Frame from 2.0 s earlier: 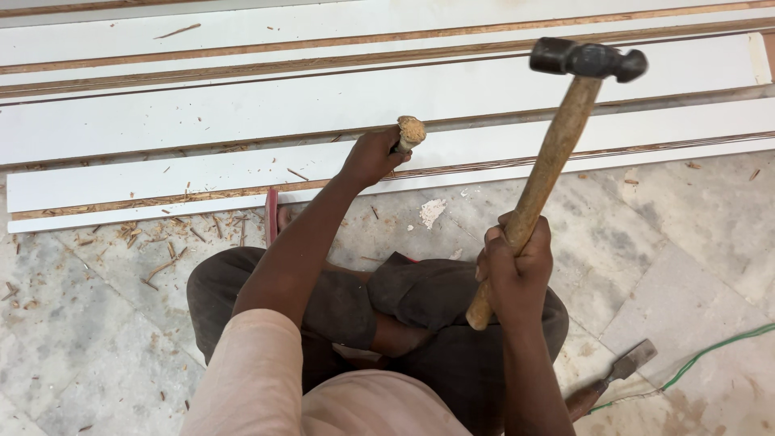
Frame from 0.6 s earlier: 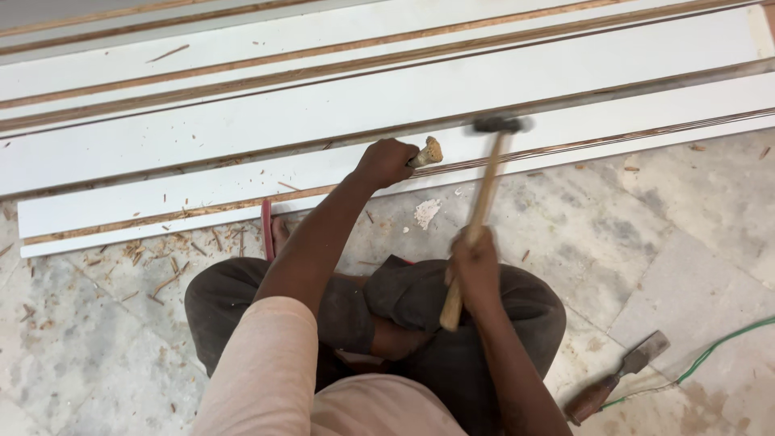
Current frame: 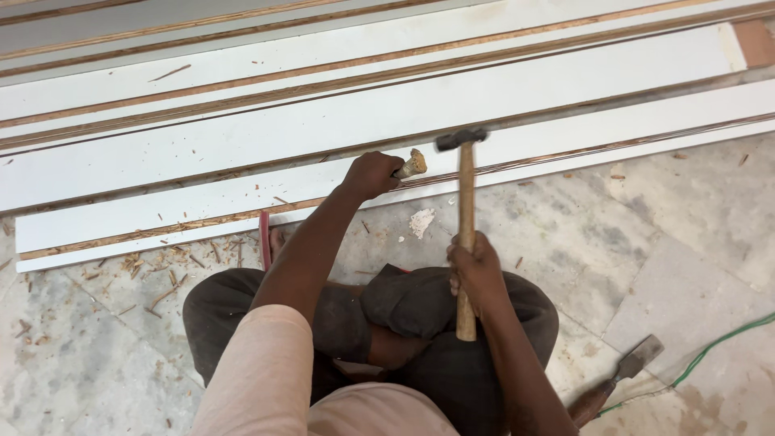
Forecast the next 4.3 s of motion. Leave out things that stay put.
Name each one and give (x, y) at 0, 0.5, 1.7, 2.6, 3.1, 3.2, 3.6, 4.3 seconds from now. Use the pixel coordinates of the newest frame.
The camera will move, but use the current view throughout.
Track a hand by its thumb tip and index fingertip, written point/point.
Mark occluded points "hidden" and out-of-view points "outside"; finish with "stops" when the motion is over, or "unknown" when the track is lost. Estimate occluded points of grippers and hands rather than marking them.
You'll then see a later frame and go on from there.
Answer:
ball-peen hammer with wooden handle: (466, 224) (485, 213) (459, 228) (484, 218) (457, 233) (486, 215) (467, 228) (434, 240)
narrow chisel with pale mushroomed handle: (397, 172) (377, 168) (392, 171) (394, 168) (399, 176) (397, 176) (385, 178) (388, 184)
left hand: (397, 184)/(396, 177) (381, 181)/(374, 172) (394, 182)/(395, 170) (398, 181)/(396, 165) (398, 184)/(397, 176) (396, 184)/(397, 175) (383, 186)/(383, 181) (385, 191)/(385, 184)
right hand: (452, 248)/(455, 243) (462, 242)/(465, 235) (445, 248)/(450, 247) (464, 244)/(467, 239) (444, 258)/(448, 255) (462, 247)/(466, 243) (452, 253)/(456, 251) (428, 260)/(432, 260)

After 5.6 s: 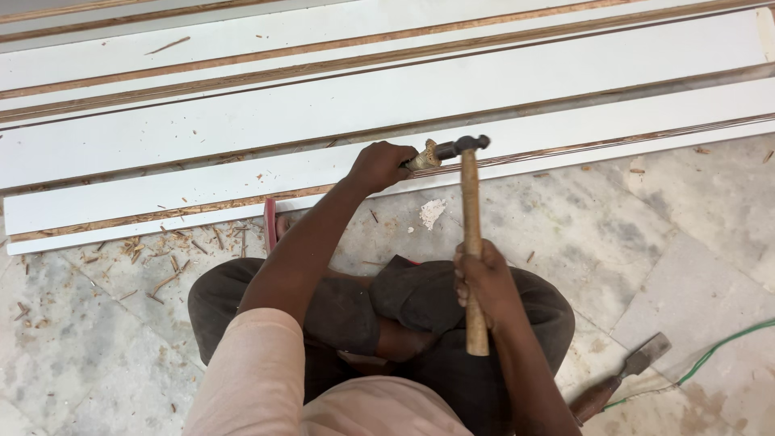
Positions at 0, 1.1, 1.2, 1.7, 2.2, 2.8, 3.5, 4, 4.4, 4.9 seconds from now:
ball-peen hammer with wooden handle: (472, 233) (467, 231) (484, 218) (455, 237) (511, 219) (484, 222) (500, 216) (452, 235) (456, 228) (498, 204)
narrow chisel with pale mushroomed handle: (408, 165) (403, 165) (400, 164) (404, 165) (386, 157) (401, 165) (399, 163) (397, 165) (392, 164) (341, 163)
left hand: (411, 173)/(413, 161) (403, 174)/(407, 161) (403, 174)/(406, 161) (398, 174)/(399, 166) (394, 171)/(385, 158) (402, 176)/(402, 163) (403, 173)/(403, 161) (400, 175)/(401, 162) (394, 173)/(393, 161) (348, 168)/(343, 155)
right hand: (456, 257)/(458, 251) (453, 253)/(457, 251) (466, 247)/(471, 245) (449, 251)/(454, 251) (487, 246)/(491, 239) (458, 256)/(463, 252) (470, 248)/(479, 242) (437, 261)/(441, 258) (438, 254)/(442, 251) (478, 227)/(481, 224)

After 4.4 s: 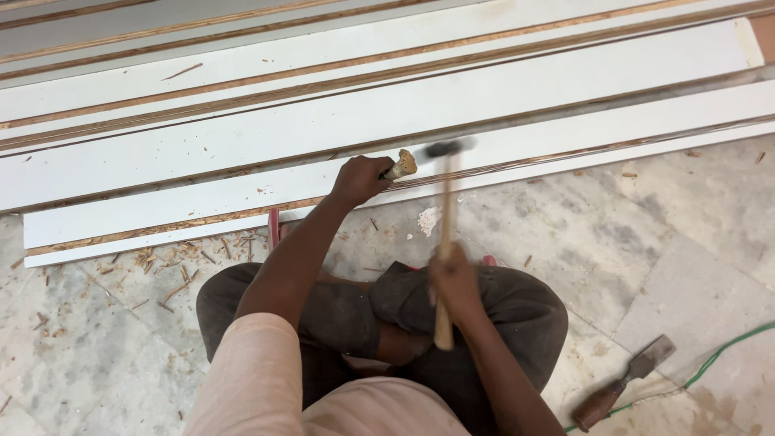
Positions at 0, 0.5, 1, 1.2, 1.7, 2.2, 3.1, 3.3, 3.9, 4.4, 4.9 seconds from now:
ball-peen hammer with wooden handle: (447, 233) (486, 208) (458, 233) (458, 242) (440, 234) (438, 230) (454, 224) (452, 227) (454, 224) (457, 221) (462, 220)
narrow chisel with pale mushroomed handle: (386, 174) (337, 173) (286, 138) (304, 145) (338, 173) (322, 153) (370, 187) (360, 189) (319, 156) (331, 164) (297, 169)
left hand: (388, 184)/(388, 172) (343, 178)/(338, 166) (302, 140)/(296, 126) (321, 148)/(317, 136) (357, 176)/(360, 161) (334, 160)/(327, 141) (395, 215)/(396, 161) (387, 216)/(387, 162) (336, 162)/(320, 154) (342, 168)/(338, 161) (315, 169)/(302, 163)
right hand: (430, 258)/(434, 255) (467, 231)/(470, 228) (451, 242)/(448, 246) (446, 251)/(446, 250) (429, 238)/(430, 240) (425, 234)/(430, 237) (442, 228)/(446, 232) (443, 230)/(446, 236) (442, 228)/(443, 230) (446, 226)/(450, 228) (450, 226)/(454, 227)

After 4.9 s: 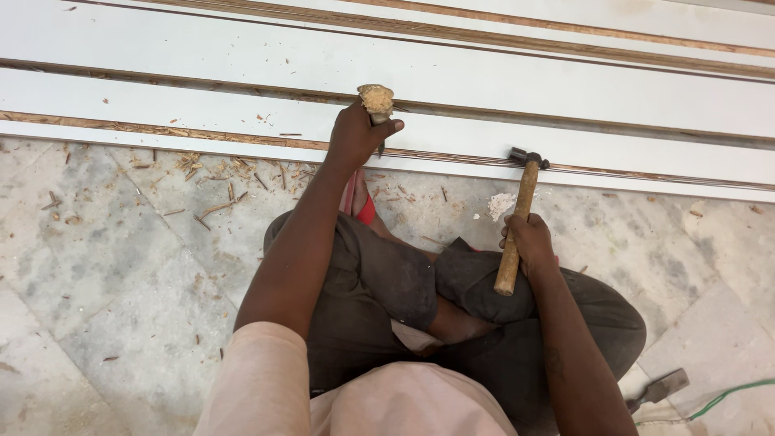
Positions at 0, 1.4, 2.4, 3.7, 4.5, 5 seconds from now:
ball-peen hammer with wooden handle: (521, 216) (514, 217) (493, 190) (551, 223) (504, 232) (499, 229)
narrow chisel with pale mushroomed handle: (379, 119) (404, 129) (413, 126) (438, 155) (429, 149) (418, 149)
left hand: (402, 124)/(382, 113) (419, 137)/(404, 122) (424, 138)/(414, 124) (446, 160)/(445, 151) (440, 153)/(439, 143) (433, 153)/(430, 143)
right hand: (509, 219)/(508, 220) (502, 220)/(507, 223) (485, 223)/(497, 208) (518, 251)/(523, 240) (487, 245)/(489, 239) (482, 244)/(484, 236)

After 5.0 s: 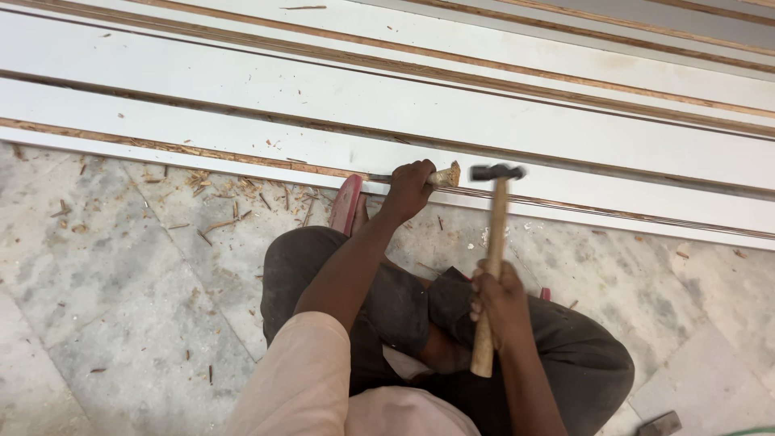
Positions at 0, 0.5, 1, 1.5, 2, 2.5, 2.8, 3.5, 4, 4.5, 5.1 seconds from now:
ball-peen hammer with wooden handle: (494, 257) (491, 255) (506, 255) (480, 261) (510, 246) (532, 242) (479, 254) (507, 235) (525, 234) (537, 230) (475, 248)
right hand: (478, 271)/(480, 263) (476, 273)/(479, 266) (482, 278)/(484, 271) (471, 276)/(474, 270) (480, 270)/(485, 266) (500, 267)/(503, 259) (468, 273)/(469, 267) (485, 263)/(487, 255) (487, 261)/(490, 255) (510, 261)/(512, 250) (456, 266)/(460, 264)

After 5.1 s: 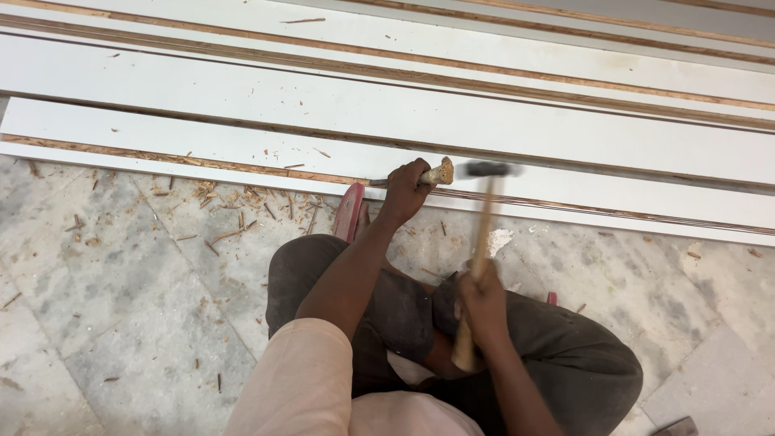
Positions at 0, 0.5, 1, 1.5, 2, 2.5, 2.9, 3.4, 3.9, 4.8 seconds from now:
ball-peen hammer with wooden handle: (481, 252) (494, 252) (498, 253) (496, 245) (491, 250) (497, 259) (505, 248) (490, 257) (517, 238) (476, 262)
narrow chisel with pale mushroomed handle: (414, 178) (410, 182) (404, 172) (388, 140) (403, 159) (422, 179) (424, 181) (420, 183) (416, 179) (399, 185)
left hand: (432, 182)/(427, 175) (427, 187)/(424, 176) (421, 176)/(414, 168) (404, 141)/(401, 137) (412, 171)/(404, 164) (424, 182)/(424, 181) (426, 181)/(425, 182) (424, 183)/(424, 184) (421, 180)/(421, 180) (404, 183)/(406, 185)
right hand: (462, 271)/(466, 269) (475, 272)/(478, 265) (484, 263)/(491, 269) (486, 254)/(501, 260) (481, 258)/(489, 266) (483, 274)/(484, 272) (491, 267)/(489, 264) (483, 272)/(483, 270) (494, 265)/(496, 261) (465, 275)/(466, 276)

